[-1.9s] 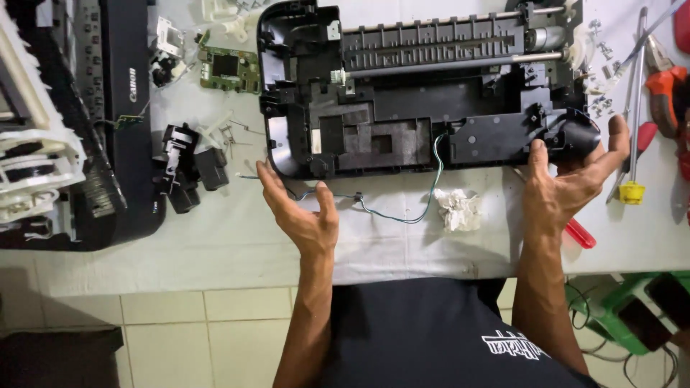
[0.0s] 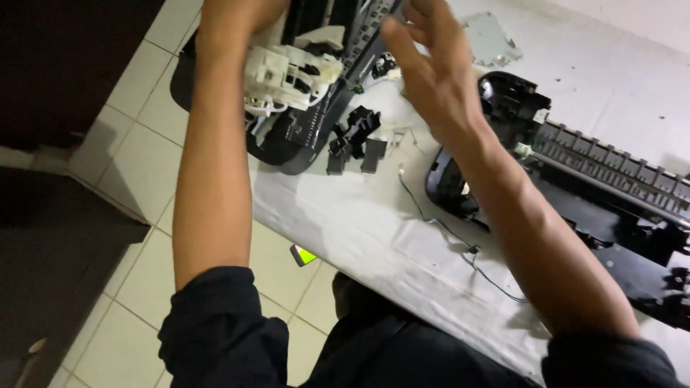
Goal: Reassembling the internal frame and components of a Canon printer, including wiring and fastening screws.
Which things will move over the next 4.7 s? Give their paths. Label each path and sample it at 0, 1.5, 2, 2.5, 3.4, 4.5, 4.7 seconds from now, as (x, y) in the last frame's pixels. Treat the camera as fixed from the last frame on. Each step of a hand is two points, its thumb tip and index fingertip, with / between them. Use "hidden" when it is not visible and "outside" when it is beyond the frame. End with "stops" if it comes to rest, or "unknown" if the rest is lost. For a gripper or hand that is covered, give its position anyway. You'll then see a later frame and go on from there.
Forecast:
white and black paper feed assembly: hidden (345, 21) (550, 90) outside (666, 226) (650, 223) (636, 223)
right hand: (387, 24)/outside outside unknown

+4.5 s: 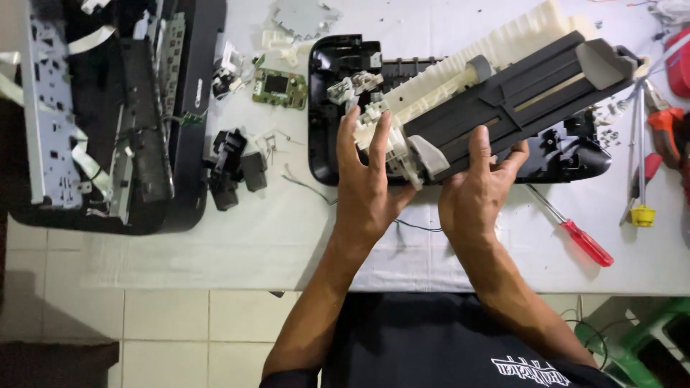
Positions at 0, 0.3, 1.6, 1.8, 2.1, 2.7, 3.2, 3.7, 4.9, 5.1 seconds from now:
white and black paper feed assembly: (496, 102) (493, 106) (477, 119) (480, 114) (479, 122) (460, 134) (467, 128) (472, 127) (457, 128) (459, 128)
left hand: (420, 185)/(383, 111) (425, 173)/(403, 121) (397, 165)/(386, 113) (397, 166)/(389, 113) (393, 167)/(391, 112) (389, 177)/(383, 128) (400, 166)/(392, 116) (391, 173)/(393, 111) (392, 173)/(354, 107) (370, 172)/(337, 99)
right hand: (480, 136)/(507, 138) (472, 135)/(500, 138) (550, 160)/(614, 121) (541, 165)/(603, 114) (545, 158)/(595, 121) (532, 167)/(573, 139) (548, 152)/(573, 135) (525, 170)/(578, 131) (518, 166)/(540, 133) (513, 168)/(568, 118)

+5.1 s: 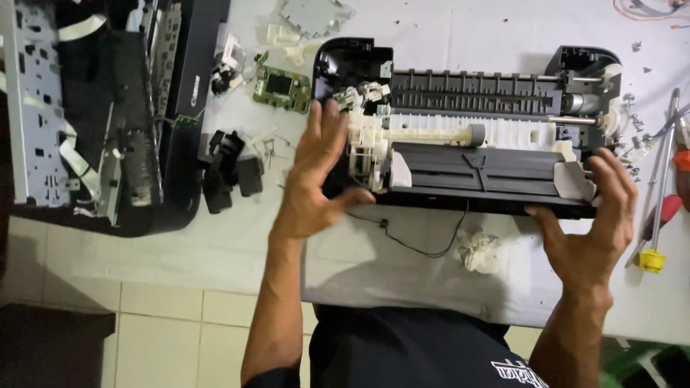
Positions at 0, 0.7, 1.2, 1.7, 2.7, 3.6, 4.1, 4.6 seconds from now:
black printer base frame: (467, 127) (467, 127) (467, 127) (467, 127) (451, 126) stops
white and black paper feed assembly: (474, 158) (472, 159) (484, 160) (491, 146) stops
left hand: (372, 197)/(343, 116) (323, 156)/(354, 126) (340, 177)/(369, 145) (406, 233)/(405, 216) (379, 191)/(366, 179) (374, 190)/(333, 170) stops
right hand: (528, 202)/(597, 159) (523, 209)/(571, 173) (554, 220)/(605, 180) (612, 252)/(626, 240) (569, 205)/(628, 175) (568, 199)/(614, 173) (565, 206)/(612, 179) (563, 215)/(602, 186)

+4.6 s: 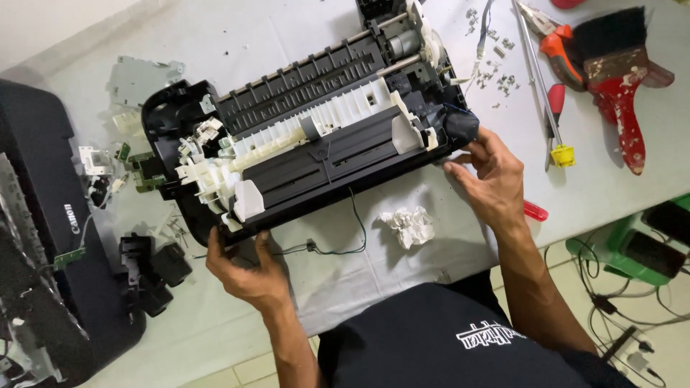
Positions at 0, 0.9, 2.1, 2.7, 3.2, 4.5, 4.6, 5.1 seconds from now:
translucent red-handled screwdriver: (529, 209) (529, 209) (529, 209) (529, 209) (529, 209) (529, 209) (485, 194) (543, 203)
left hand: (265, 227)/(211, 232) (269, 229)/(221, 230) (322, 177)/(354, 149) (324, 178)/(351, 149) (328, 176)/(349, 150) (397, 220)/(393, 204) (392, 221)/(386, 211) (382, 220)/(381, 207)
right hand: (442, 165)/(460, 124) (453, 176)/(465, 127) (420, 158)/(429, 124) outside outside (491, 174)/(500, 161) (490, 214)/(500, 179) (560, 216)/(571, 196)

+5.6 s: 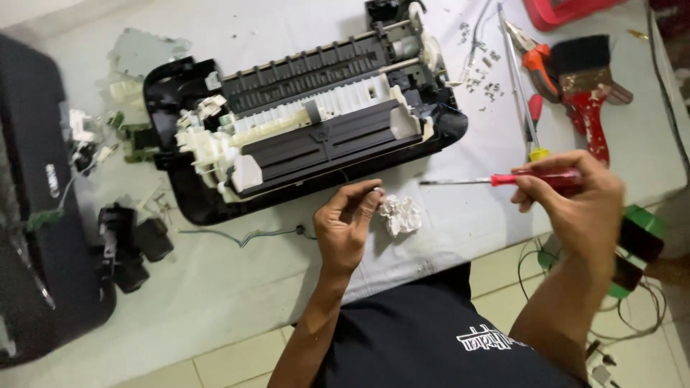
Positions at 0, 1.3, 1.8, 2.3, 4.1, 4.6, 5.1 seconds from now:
translucent red-handled screwdriver: (501, 180) (550, 114) stops
long yellow-handled screwdriver: (532, 129) (531, 142) (645, 107) (594, 82) outside outside outside
small silver screw: (381, 191) (449, 195) (401, 167) hidden (375, 99) (376, 93) (377, 102)
left hand: (378, 195)/(378, 184) (448, 198)/(448, 191) (398, 179)/(398, 169) (368, 126)/(363, 117) (375, 104)/(365, 86) (378, 100)/(370, 84) (383, 105)/(369, 90)
right hand: (518, 178)/(530, 167) (523, 165)/(552, 150) (664, 118)/(676, 121) outside/(657, 72) outside outside outside

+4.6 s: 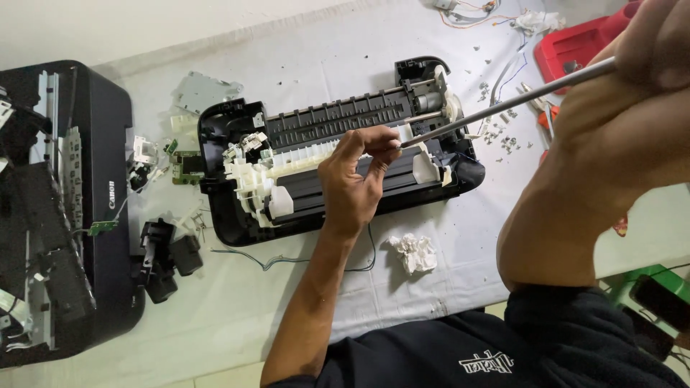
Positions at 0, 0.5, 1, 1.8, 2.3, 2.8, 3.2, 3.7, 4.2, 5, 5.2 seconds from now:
long yellow-handled screwdriver: (593, 71) (570, 81) (470, 95) (479, 1) (457, 11) (445, 5) (425, 3) (425, 25) (443, 30) (440, 59) (438, 57)
left hand: (399, 151)/(393, 138) (403, 156)/(392, 143) (415, 147)/(421, 135) (398, 129)/(402, 142) (396, 132)/(401, 137) (393, 136)/(399, 138) (409, 139)/(397, 138) (412, 136)/(408, 129) (415, 131)/(403, 120) (409, 137)/(406, 135) (417, 134)/(407, 127)
right hand: (663, 35)/(653, 69) (642, 40)/(649, 79) (544, 60)/(544, 26) (508, 1)/outside (483, 9)/outside outside outside (401, 63)/(395, 40) (392, 98)/(409, 92) (399, 110)/(406, 104) (391, 110)/(416, 108)

